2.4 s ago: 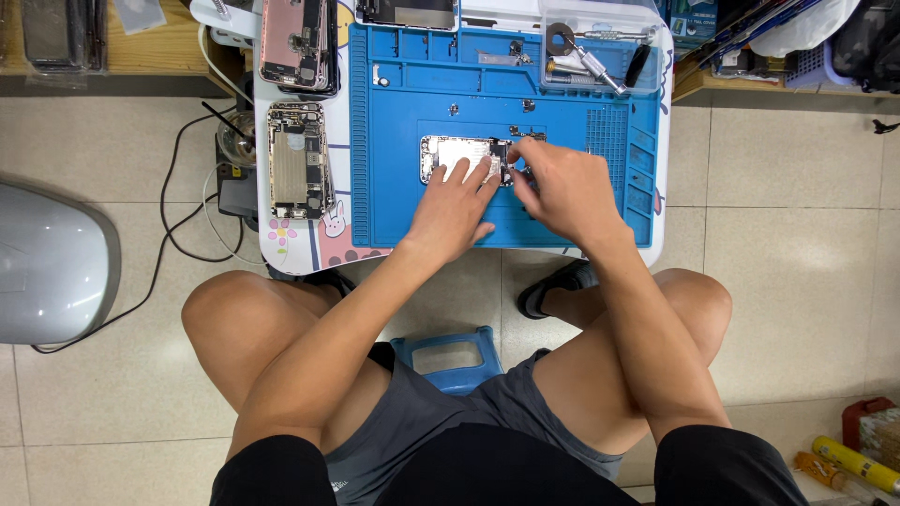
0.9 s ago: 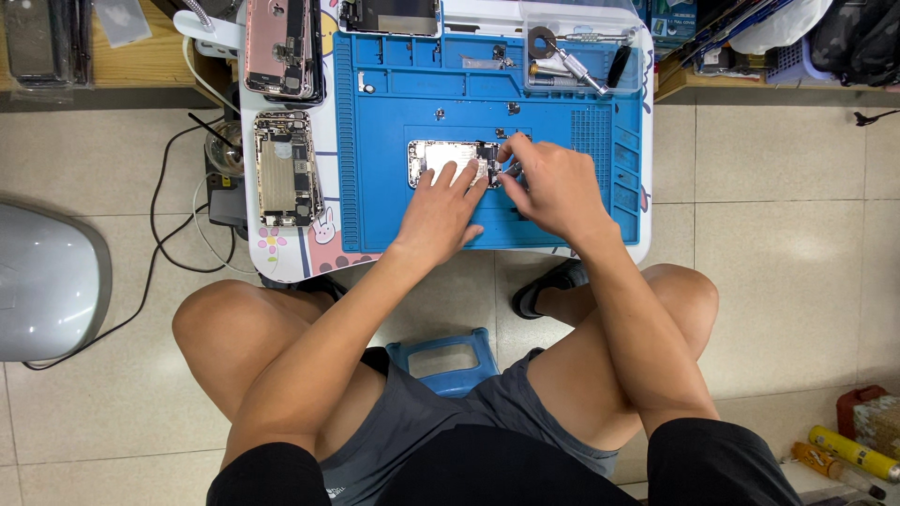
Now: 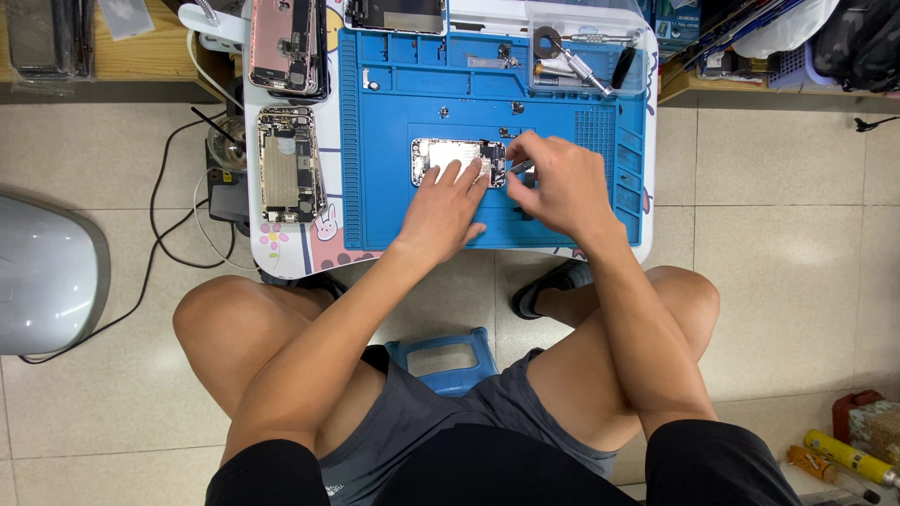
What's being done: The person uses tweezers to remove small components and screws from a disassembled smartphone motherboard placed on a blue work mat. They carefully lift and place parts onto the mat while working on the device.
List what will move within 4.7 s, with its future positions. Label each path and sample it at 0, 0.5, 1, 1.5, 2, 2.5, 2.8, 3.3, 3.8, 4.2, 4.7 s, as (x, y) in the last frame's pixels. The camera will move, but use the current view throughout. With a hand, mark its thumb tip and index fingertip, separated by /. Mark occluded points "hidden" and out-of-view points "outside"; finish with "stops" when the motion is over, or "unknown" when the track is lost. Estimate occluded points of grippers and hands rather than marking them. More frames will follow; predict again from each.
blue precision screwdriver: (522, 167) (545, 136) (539, 136) (535, 135) (581, 74) (558, 66) (556, 76) (559, 87) stops
curved metal tweezers: hidden (540, 197) (540, 197) (540, 197) (540, 197) (540, 197) (540, 197) (547, 195) (556, 202) (516, 197) (537, 149)
left hand: (480, 228)/(484, 180) (474, 151)/(479, 139) (479, 149)/(481, 135) (474, 143)/(475, 136) (479, 148)/(477, 143) (482, 152)/(486, 151) (489, 154)/(493, 150) (481, 150)/(486, 148) (471, 149)/(475, 150) (461, 139)/(466, 142) (476, 148)/(478, 148)
right hand: (508, 173)/(511, 161) (526, 131)/(545, 124) (523, 127)/(544, 122) (517, 128)/(537, 124) (601, 86)/(593, 74) (564, 86)/(567, 70) (559, 89)/(575, 69) (570, 146)/(577, 164) (564, 173)/(563, 171) (557, 155)/(543, 158) (520, 171)/(543, 100)

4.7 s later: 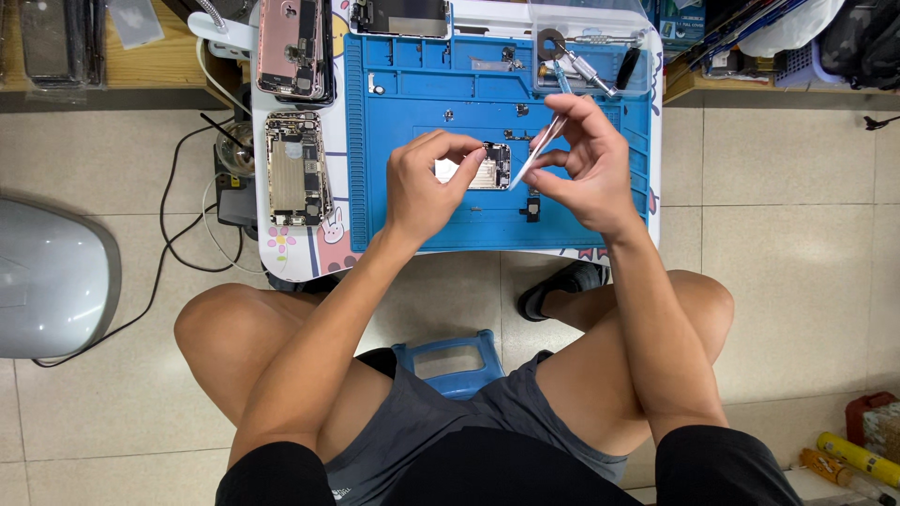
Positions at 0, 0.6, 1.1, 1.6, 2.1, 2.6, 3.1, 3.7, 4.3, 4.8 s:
curved metal tweezers: (537, 150) hidden (546, 167) (538, 168) (534, 177) (526, 179) (524, 181) (514, 183) (461, 221) (431, 238)
left hand: (480, 151)/(482, 151) (479, 153)/(485, 149) (479, 153)/(485, 149) (478, 153)/(484, 149) (479, 150)/(485, 147) (479, 151)/(485, 147) (479, 151)/(485, 149) (478, 154)/(486, 150) (415, 177)/(418, 173) (403, 185)/(412, 185)
right hand: (524, 173)/(547, 101) (554, 129)/(558, 110) (526, 144)/(503, 125) (511, 150)/(518, 147) (509, 159)/(510, 156) (506, 161)/(505, 162) (508, 162)/(505, 166) (505, 164)/(504, 168) (457, 202)/(455, 198) (445, 221)/(442, 220)

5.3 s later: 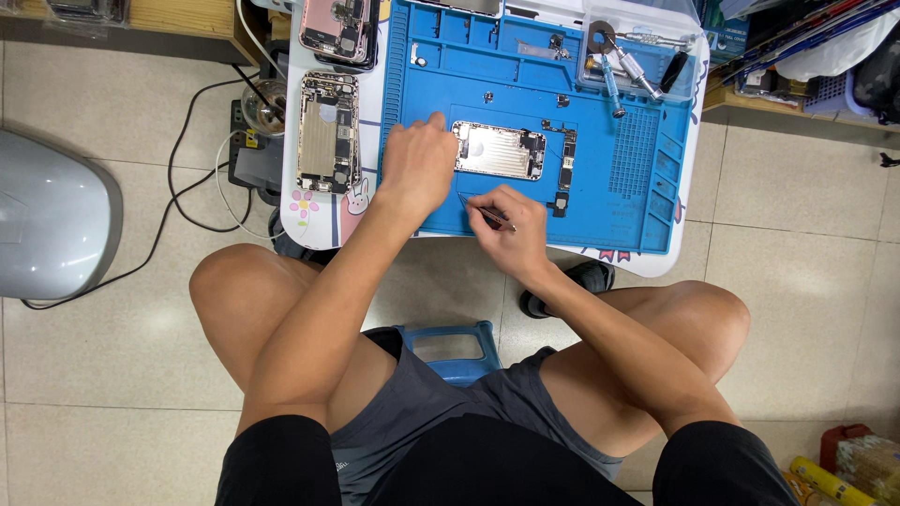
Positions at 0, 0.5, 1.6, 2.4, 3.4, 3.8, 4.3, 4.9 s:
curved metal tweezers: (489, 214) (487, 216) (489, 215) (586, 148) (565, 152) (563, 151) (565, 149) (578, 141)
left hand: (435, 166)/(439, 159) (448, 178)/(441, 159) (447, 178)/(442, 158) (458, 175)/(455, 153) (458, 178)/(449, 160) (458, 178)/(449, 160) (460, 179)/(453, 160) (505, 168)/(508, 144)
right hand: (474, 205)/(468, 202) (473, 206)/(468, 205) (476, 209)/(471, 208) (569, 151)/(568, 141) (552, 155)/(549, 158) (550, 156)/(549, 157) (552, 156)/(547, 156) (555, 140)/(550, 138)

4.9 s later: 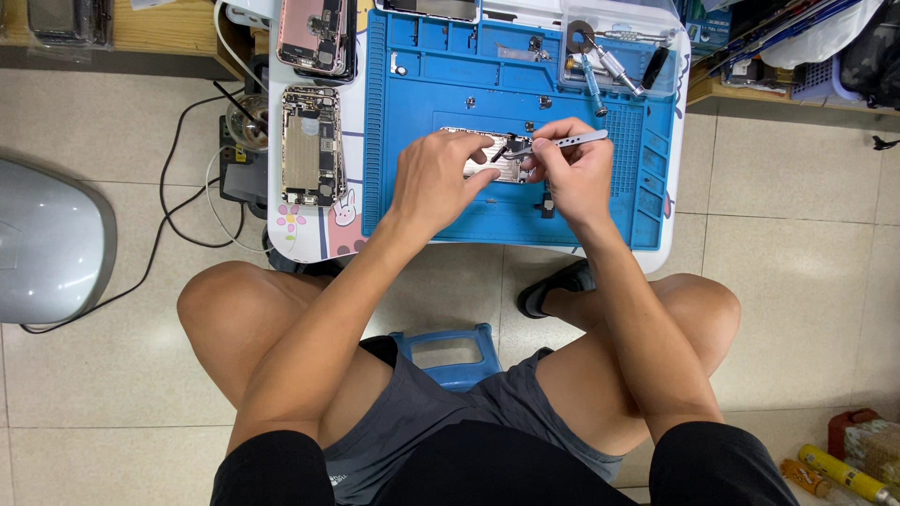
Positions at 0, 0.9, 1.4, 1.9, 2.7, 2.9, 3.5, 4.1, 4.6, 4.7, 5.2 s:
curved metal tweezers: (560, 142) (531, 163) (523, 166) (519, 168) (508, 176) (507, 175) (505, 176) (489, 187) stops
thin dark metal bracket: (499, 153) (472, 148) (474, 152) (474, 158) (471, 176) (468, 177) (466, 178) (456, 194) stops
left hand: (488, 172)/(490, 148) (461, 151)/(474, 144) (462, 156)/(473, 152) (459, 164)/(466, 160) (453, 176)/(462, 177) (449, 180)/(458, 179) (449, 181)/(459, 177) (420, 170)/(432, 174) stops
right hand: (536, 142)/(532, 140) (516, 159)/(503, 151) (512, 162)/(498, 155) (508, 166)/(496, 161) (498, 178)/(489, 171) (497, 178)/(487, 172) (494, 178)/(486, 171) (481, 191)/(473, 186) stops

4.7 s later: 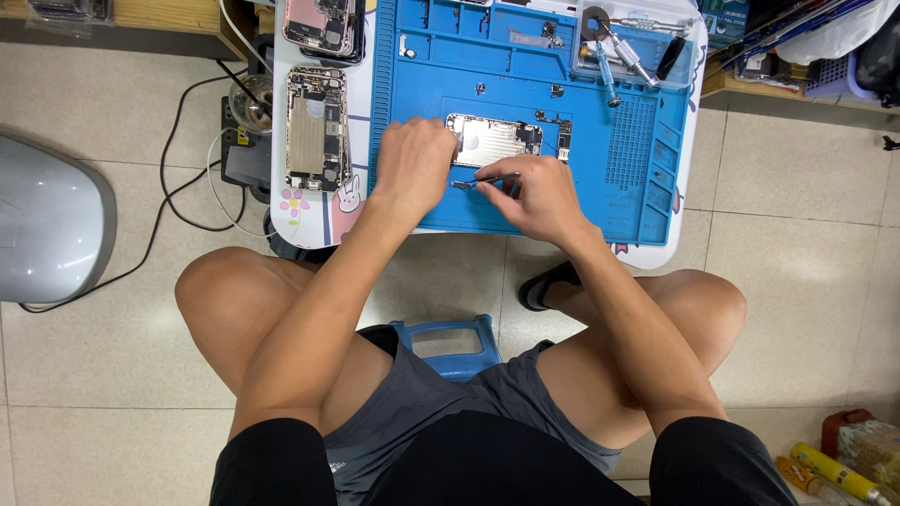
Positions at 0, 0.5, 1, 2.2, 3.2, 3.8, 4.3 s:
curved metal tweezers: (494, 179) (493, 180) (493, 178) (526, 133) (498, 171) stops
left hand: (429, 157)/(441, 160) (430, 159)/(442, 160) (429, 161)/(442, 161) (441, 158)/(449, 156) (432, 156)/(439, 155) (443, 162)/(440, 154) (447, 162)/(440, 151)
right hand: (486, 182)/(478, 177) (484, 183)/(478, 178) (484, 183)/(478, 178) (515, 128)/(513, 128) (488, 174)/(481, 172) stops

